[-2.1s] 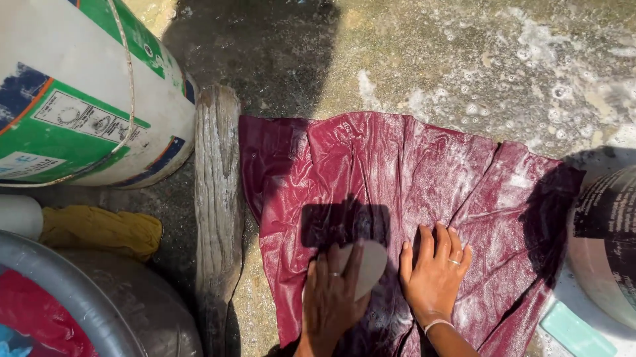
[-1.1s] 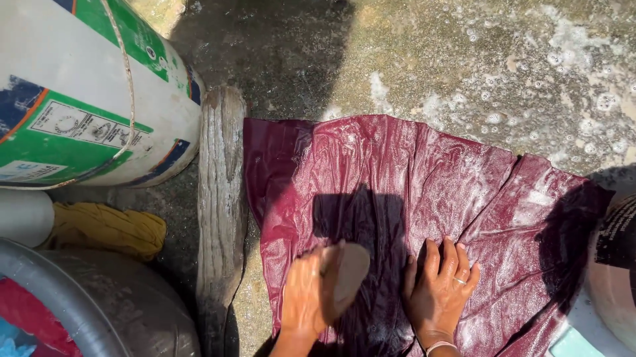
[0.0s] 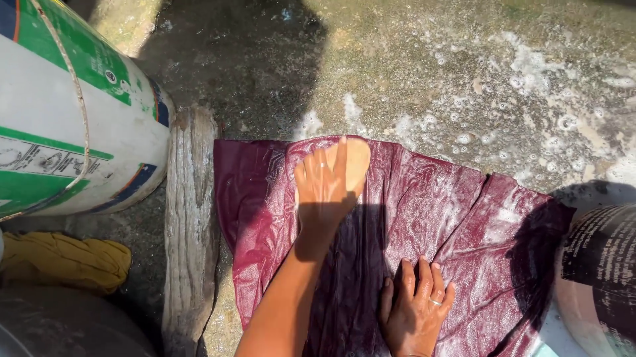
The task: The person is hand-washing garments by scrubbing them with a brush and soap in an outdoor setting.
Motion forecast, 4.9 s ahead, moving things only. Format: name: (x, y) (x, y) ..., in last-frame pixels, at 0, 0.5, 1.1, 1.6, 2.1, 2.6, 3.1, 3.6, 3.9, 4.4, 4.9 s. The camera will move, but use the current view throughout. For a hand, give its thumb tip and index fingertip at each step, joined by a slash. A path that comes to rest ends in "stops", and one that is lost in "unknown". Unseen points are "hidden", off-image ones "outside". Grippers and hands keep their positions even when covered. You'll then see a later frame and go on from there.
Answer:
oval wooden scrub brush: (336, 171) (343, 174) (295, 137) (253, 142) (257, 152) (254, 149) (256, 144) (271, 181) outside outside (348, 341)
left hand: (364, 190)/(341, 149) (368, 185)/(344, 149) (324, 156)/(299, 119) (287, 154)/(256, 120) (287, 164)/(255, 129) (284, 153)/(248, 126) (287, 151)/(254, 125) (305, 205)/(275, 176) outside/(301, 327) outside/(310, 318) (372, 354)/(362, 310)
right hand: (391, 280)/(407, 259) (391, 278)/(406, 257) (388, 279)/(406, 259) (388, 280)/(407, 260) (391, 278)/(408, 257) (389, 285)/(406, 264) (388, 287)/(405, 266) (390, 287)/(405, 266) (391, 279)/(407, 259) (391, 262)/(405, 245) (416, 308)/(431, 280)

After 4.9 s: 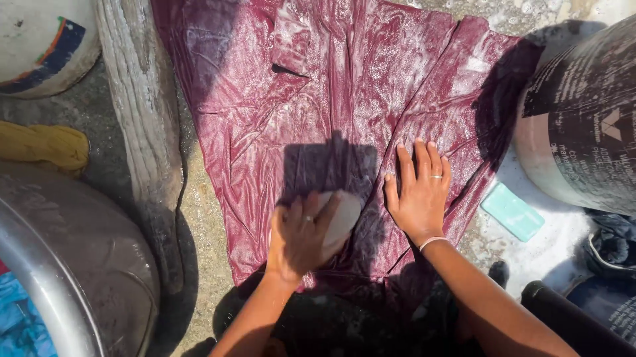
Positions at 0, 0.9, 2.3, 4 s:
oval wooden scrub brush: (326, 220) (334, 276) (353, 162) outside
left hand: (349, 221)/(335, 180) (360, 262)/(350, 219) (373, 170)/(346, 125) unknown
right hand: (389, 173)/(403, 142) (392, 181)/(402, 153) (397, 184)/(405, 153) unknown

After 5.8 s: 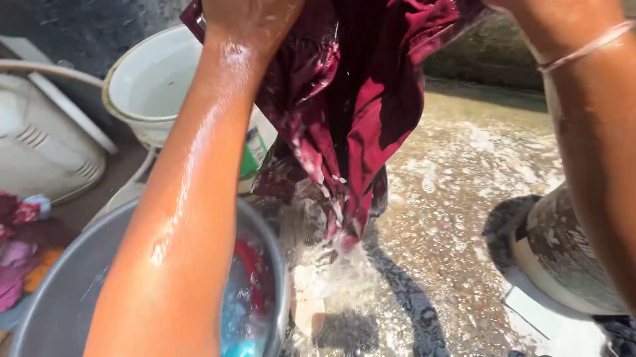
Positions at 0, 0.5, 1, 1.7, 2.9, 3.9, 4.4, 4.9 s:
maroon garment: (343, 99) (422, 198) (410, 218) stops
oval wooden scrub brush: (309, 302) (309, 302) (309, 302) (419, 188) (435, 133) (412, 139) (391, 133) (397, 135)
right hand: (447, 4)/(449, 7) (455, 280)/(446, 271) (388, 276)/(387, 260) (407, 242)/(402, 211) (415, 186)/(416, 171) (399, 196)/(403, 180) (375, 197)/(378, 177) (380, 202)/(382, 183)

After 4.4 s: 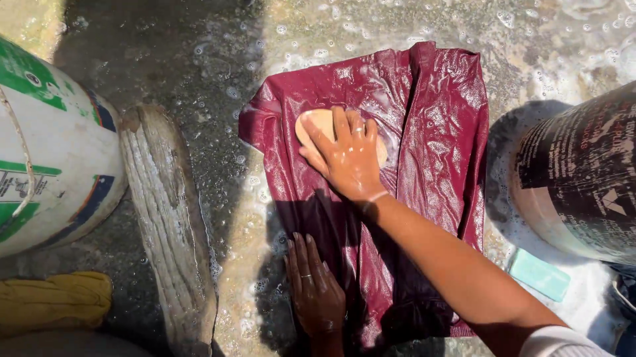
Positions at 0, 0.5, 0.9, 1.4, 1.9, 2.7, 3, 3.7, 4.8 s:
oval wooden scrub brush: (338, 137) (349, 136) (418, 109) (451, 121) (432, 182) (409, 238) (419, 343) (340, 188) (439, 230)
left hand: (324, 268)/(309, 242) (325, 274)/(310, 248) (323, 271)/(308, 245) (325, 272)/(311, 246) (320, 273)/(307, 248) (325, 274)/(309, 247) (326, 277)/(309, 250) (279, 286)/(261, 263) (347, 285)/(319, 261)
right hand: (319, 189)/(316, 156) (328, 194)/(325, 163) (389, 147)/(392, 120) (410, 162)/(418, 132) (397, 210)/(402, 180) (385, 266)/(379, 235) (385, 285)/(378, 261) (320, 238)/(317, 213) (413, 232)/(421, 201)

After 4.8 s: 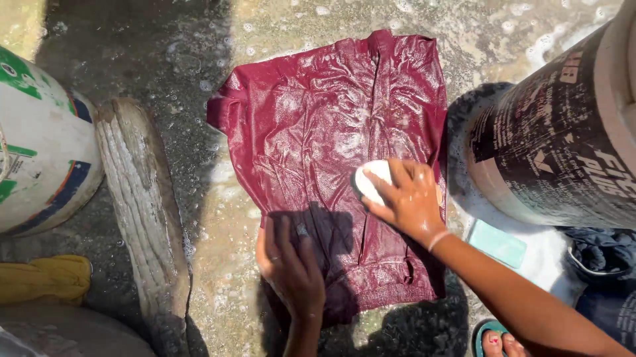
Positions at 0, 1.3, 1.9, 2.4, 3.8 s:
oval wooden scrub brush: (390, 186) (371, 225) (415, 116) (398, 86) (242, 80)
left hand: (309, 242)/(284, 223) (330, 237)/(303, 208) (328, 235)/(302, 208) (327, 233)/(300, 206) (321, 231)/(291, 207)
right hand: (371, 195)/(376, 165) (362, 225)/(365, 193) (385, 155)/(393, 127) (365, 117)/(375, 90) (216, 129)/(214, 94)

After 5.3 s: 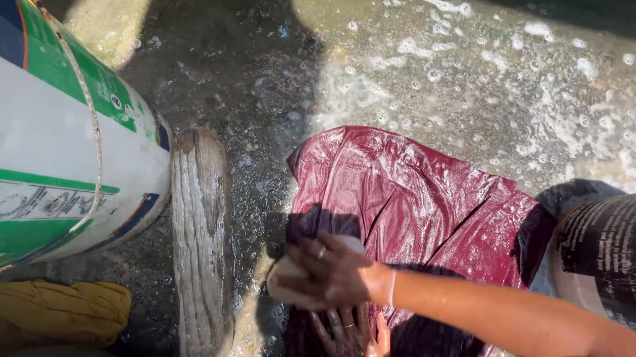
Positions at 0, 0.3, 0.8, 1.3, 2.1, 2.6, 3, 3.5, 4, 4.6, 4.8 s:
maroon garment: (407, 243) (407, 243) (407, 243) (407, 243) (446, 302) (435, 300) (310, 274) (331, 295) (308, 289) stops
oval wooden scrub brush: (310, 270) (310, 195) (352, 211) outside outside outside outside outside (516, 349) outside (461, 278)
left hand: (383, 301)/(366, 279) (386, 311)/(362, 278) (383, 302)/(362, 271) (379, 336)/(302, 285) outside/(392, 339) outside (326, 281)/(308, 239) (420, 262)/(424, 256) outside/(430, 344) (396, 331)/(384, 297) (397, 332)/(387, 297)
right hand: (301, 254)/(287, 231) (297, 199)/(300, 167) (330, 222)/(334, 188) outside/(553, 355) outside outside outside outside outside/(519, 329) (424, 353)/(440, 321) (432, 295)/(449, 267)

